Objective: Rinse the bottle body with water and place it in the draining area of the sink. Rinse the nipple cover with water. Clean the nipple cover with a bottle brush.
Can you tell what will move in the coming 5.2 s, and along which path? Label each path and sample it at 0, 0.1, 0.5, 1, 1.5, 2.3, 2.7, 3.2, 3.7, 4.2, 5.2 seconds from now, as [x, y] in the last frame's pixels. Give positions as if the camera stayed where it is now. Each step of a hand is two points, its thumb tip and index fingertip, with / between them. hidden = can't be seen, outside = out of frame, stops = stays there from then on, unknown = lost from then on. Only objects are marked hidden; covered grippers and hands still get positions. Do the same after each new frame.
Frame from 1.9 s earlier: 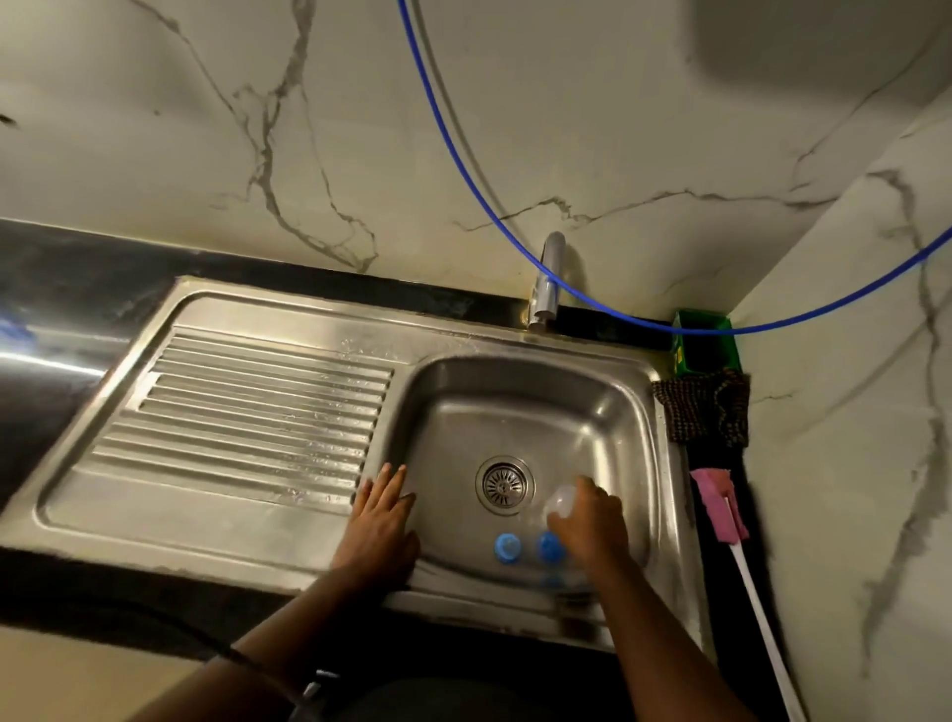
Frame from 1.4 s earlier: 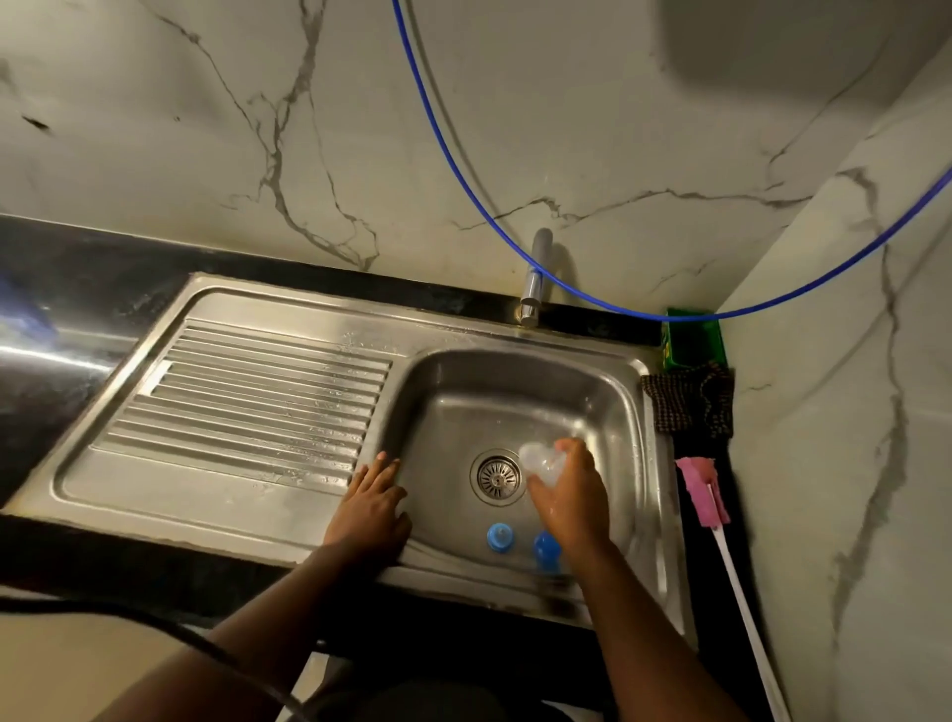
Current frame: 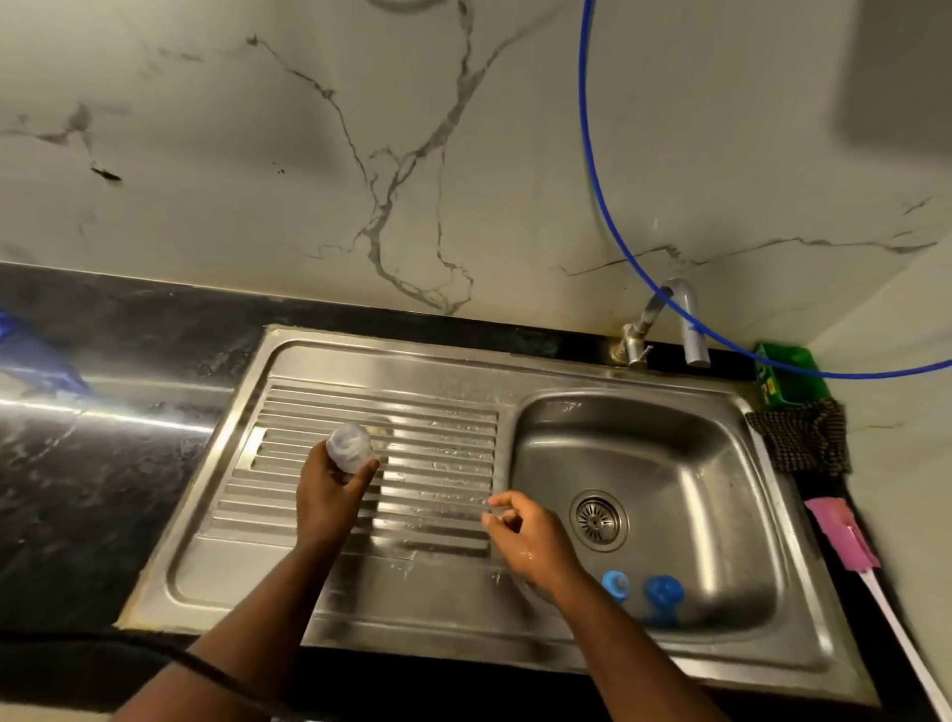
bottle nipple with light blue ring: [614, 585] [614, 585] [623, 557] [635, 519] [649, 476] [655, 423] [642, 424] [657, 409] [642, 474] [644, 493] [624, 499]
pink sponge bottle brush with white handle: [852, 549] [852, 549] [852, 549] [852, 549] [852, 549] [852, 549] [852, 549] [852, 549] [852, 549] [842, 523] [705, 520]
left hand: [378, 464]/[349, 446] [382, 468]/[348, 445] [503, 578]/[517, 553] [571, 594]/[573, 586] [631, 439]/[630, 436] [661, 363]/[638, 358] [642, 358]/[637, 355] [661, 366]/[653, 355] [658, 489]/[656, 462] [665, 501]/[648, 491] [647, 493]/[640, 483]
right hand: [485, 520]/[487, 514] [497, 520]/[499, 517] [603, 588]/[589, 556] [617, 585]/[604, 569] [655, 482]/[660, 456] [649, 424]/[668, 402] [638, 426]/[647, 412] [652, 408]/[654, 403] [665, 462]/[644, 488] [840, 546]/[846, 514] [674, 519]/[657, 503]

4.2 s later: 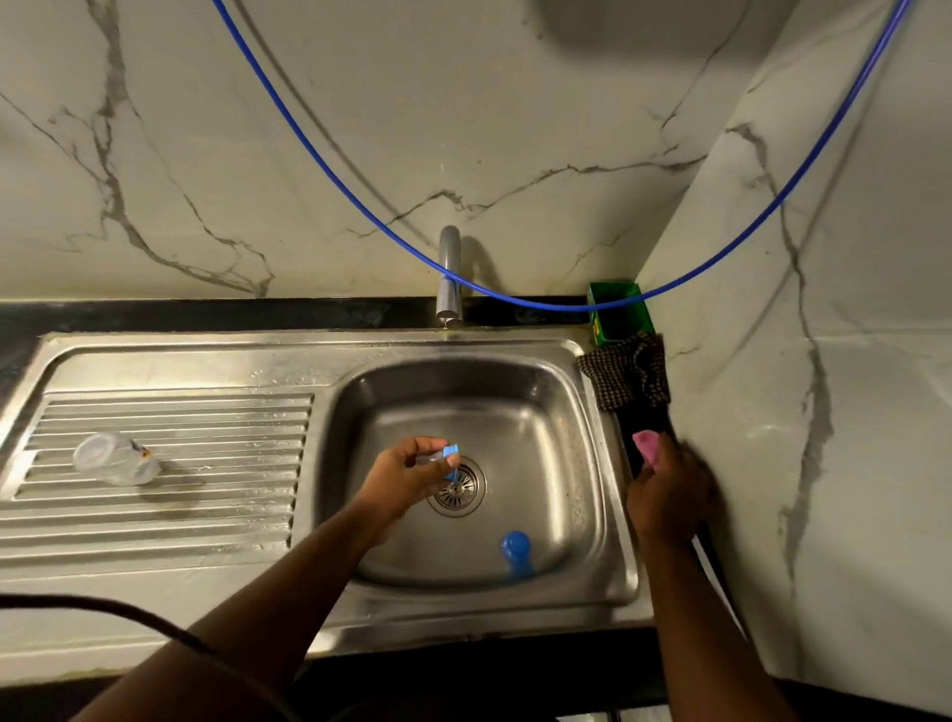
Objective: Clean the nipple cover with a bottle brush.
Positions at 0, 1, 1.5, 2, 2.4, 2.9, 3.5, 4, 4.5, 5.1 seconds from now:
bottle nipple with light blue ring: [448, 456] [385, 469] [397, 452] [399, 455] [399, 439] [412, 422] [421, 432] [408, 435] [401, 451] [393, 458]
pink sponge bottle brush with white handle: [652, 453] [444, 479] [445, 461] [440, 454] [448, 438] [457, 442] [462, 442] [451, 429] [439, 470] [436, 466]
left hand: [455, 461]/[449, 453] [391, 460]/[398, 450] [400, 445]/[406, 437] [396, 445]/[406, 432] [392, 426]/[405, 412] [410, 414]/[424, 397] [416, 427]/[428, 409] [408, 436]/[420, 413] [404, 460]/[415, 433] [401, 473]/[403, 439]
right hand: [650, 476]/[657, 444] [410, 484]/[408, 468] [427, 478]/[422, 424] [428, 457]/[415, 432] [433, 440]/[423, 419] [445, 446]/[430, 423] [441, 444]/[427, 424] [435, 433]/[418, 414] [410, 467]/[404, 458] [409, 463]/[405, 460]

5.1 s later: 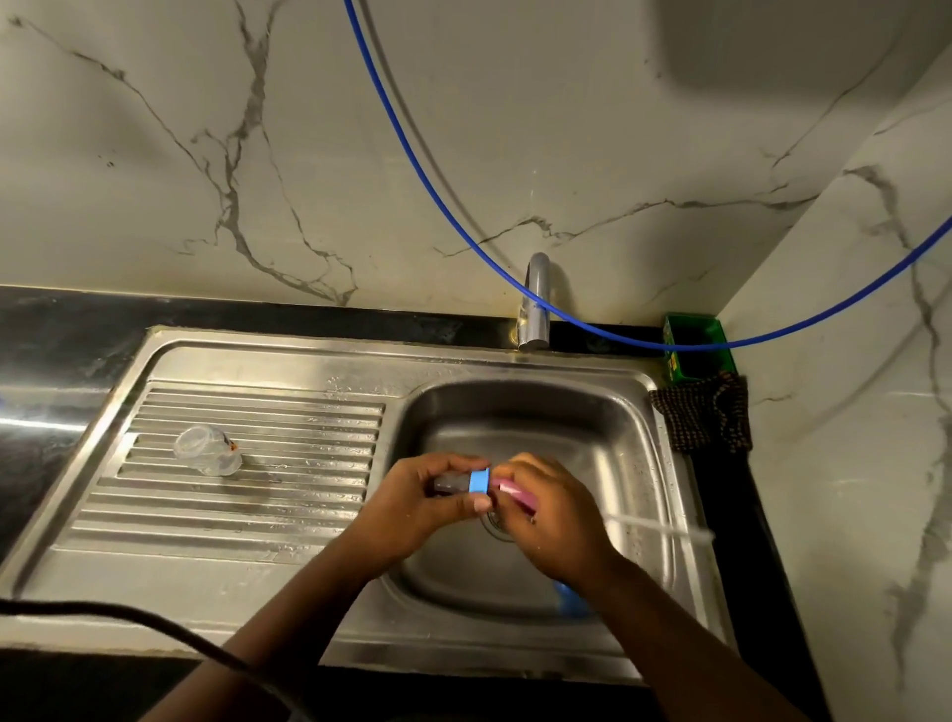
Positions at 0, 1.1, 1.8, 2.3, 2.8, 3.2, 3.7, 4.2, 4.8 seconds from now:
bottle nipple with light blue ring: [476, 482] [479, 489] [486, 496] [479, 492] [482, 461] [499, 462] [491, 443] [490, 451] [492, 474]
pink sponge bottle brush with white handle: [519, 496] [519, 516] [530, 504] [512, 479] [530, 467] [534, 457] [534, 475] stops
left hand: [484, 499]/[486, 464] [492, 509]/[483, 473] [501, 517]/[504, 481] [473, 465]/[484, 454] [464, 455]/[475, 467] [484, 464]/[485, 476] [483, 454]/[485, 468] [476, 458]/[481, 460] [492, 473]/[498, 469]
right hand: [491, 490]/[486, 485] [489, 480]/[492, 488] [507, 503]/[494, 488] [516, 474]/[496, 452] [514, 457]/[508, 439] [523, 452]/[521, 416] [518, 468]/[520, 430] [513, 468]/[517, 429] [520, 478]/[527, 442]

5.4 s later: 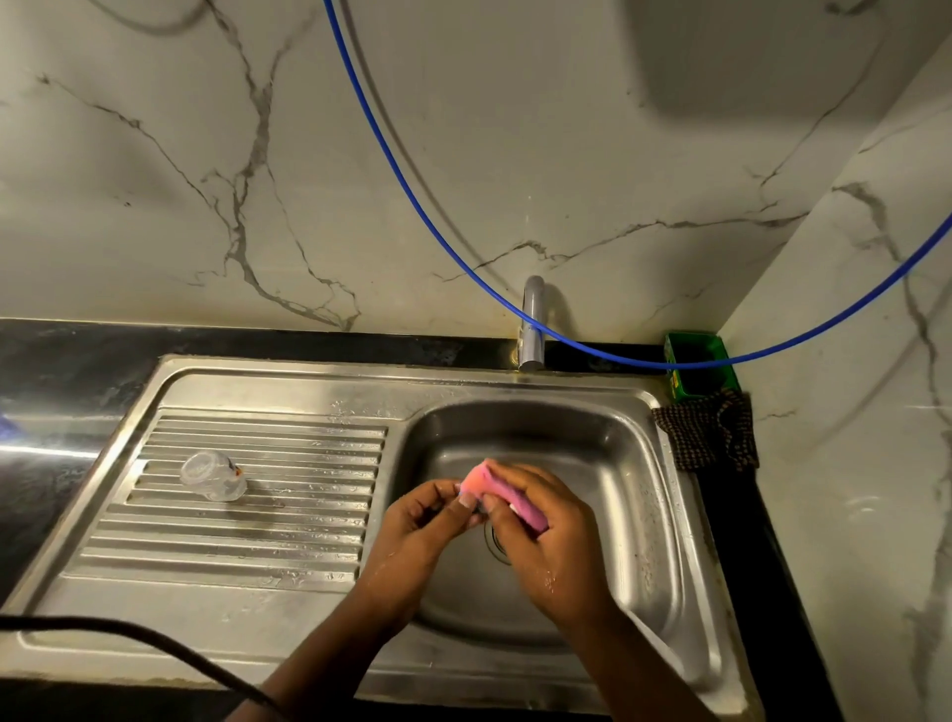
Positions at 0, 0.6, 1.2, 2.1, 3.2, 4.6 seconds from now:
bottle nipple with light blue ring: [478, 503] [490, 497] [481, 479] [488, 484] [465, 477] [490, 500]
pink sponge bottle brush with white handle: [513, 499] [529, 488] [525, 497] [532, 480] [519, 488] [529, 498]
left hand: [474, 495]/[484, 494] [483, 508]/[485, 505] [484, 495]/[485, 493] [484, 498]/[487, 495] [474, 499]/[465, 499] [491, 491]/[500, 492]
right hand: [493, 498]/[491, 463] [509, 493]/[508, 462] [509, 496]/[508, 454] [515, 477]/[517, 461] [493, 488]/[496, 460] [501, 509]/[503, 468]

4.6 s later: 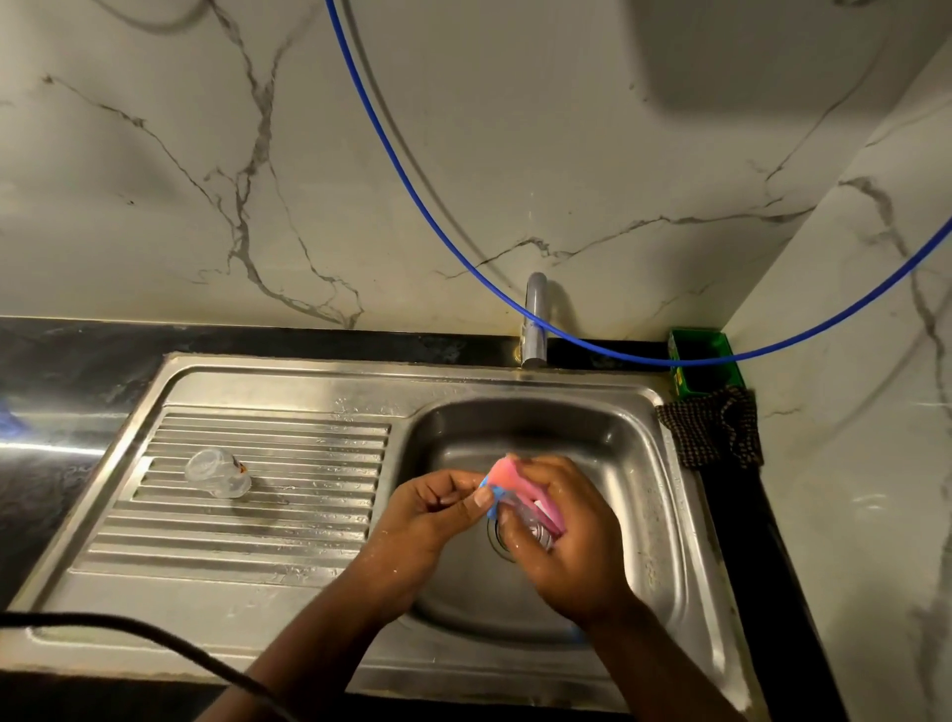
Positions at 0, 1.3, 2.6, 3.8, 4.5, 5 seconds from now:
bottle nipple with light blue ring: [492, 497] [501, 489] [473, 478] [501, 494] [509, 481] [499, 491]
pink sponge bottle brush with white handle: [531, 496] [513, 462] [518, 506] [520, 457] [539, 465] [545, 473]
right hand: [503, 506]/[505, 465] [523, 474]/[510, 437] [494, 502]/[484, 471] [520, 460]/[507, 442] [532, 470]/[526, 445] [523, 473]/[518, 444]

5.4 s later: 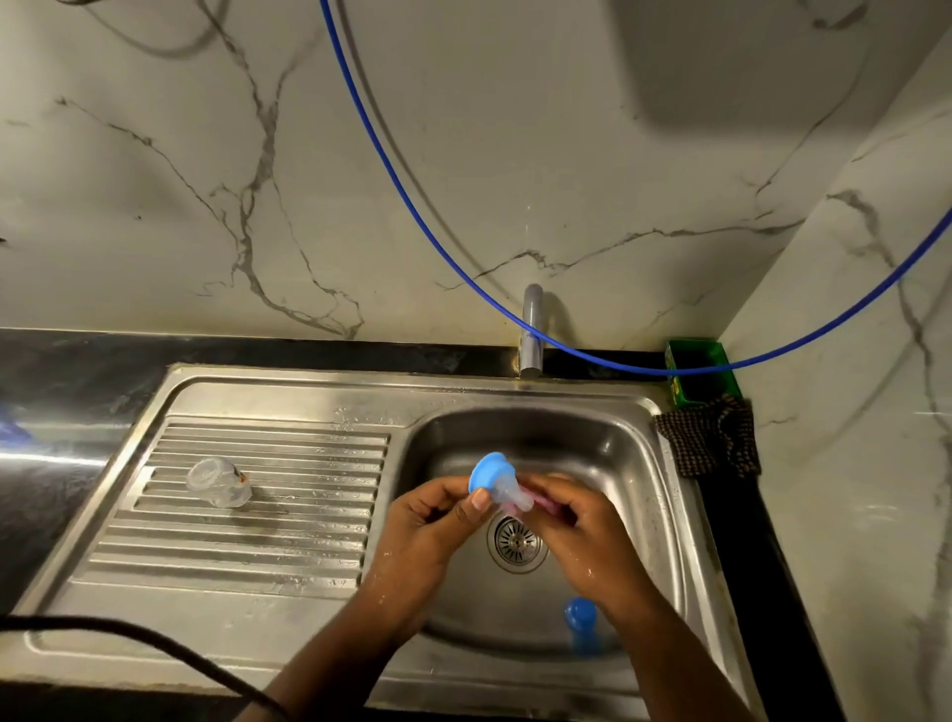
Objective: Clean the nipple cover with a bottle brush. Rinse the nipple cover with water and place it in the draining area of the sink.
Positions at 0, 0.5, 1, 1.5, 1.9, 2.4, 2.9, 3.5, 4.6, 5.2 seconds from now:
bottle nipple with light blue ring: [497, 479] [476, 475] [474, 482] [478, 500] [486, 483] [481, 487] [567, 521] [539, 496] [527, 416] [522, 410]
pink sponge bottle brush with white handle: [538, 500] [557, 467] [511, 507] [519, 499] [539, 470] [501, 523] [695, 531] [764, 553] stops
left hand: [482, 497]/[494, 489] [477, 483]/[482, 495] [460, 488]/[484, 487] [461, 499]/[485, 501] [466, 485]/[490, 486] [473, 488]/[488, 490] [573, 526]/[556, 524] [556, 507]/[547, 492] [513, 385]/[521, 400] [523, 374]/[520, 374]
right hand: [511, 501]/[507, 471] [539, 469]/[541, 432] [508, 512]/[495, 476] [507, 497]/[498, 463] [524, 477]/[530, 445] [501, 521]/[496, 491] [690, 544]/[683, 503] [602, 497]/[601, 466] [511, 428]/[523, 409] [508, 415]/[518, 400]

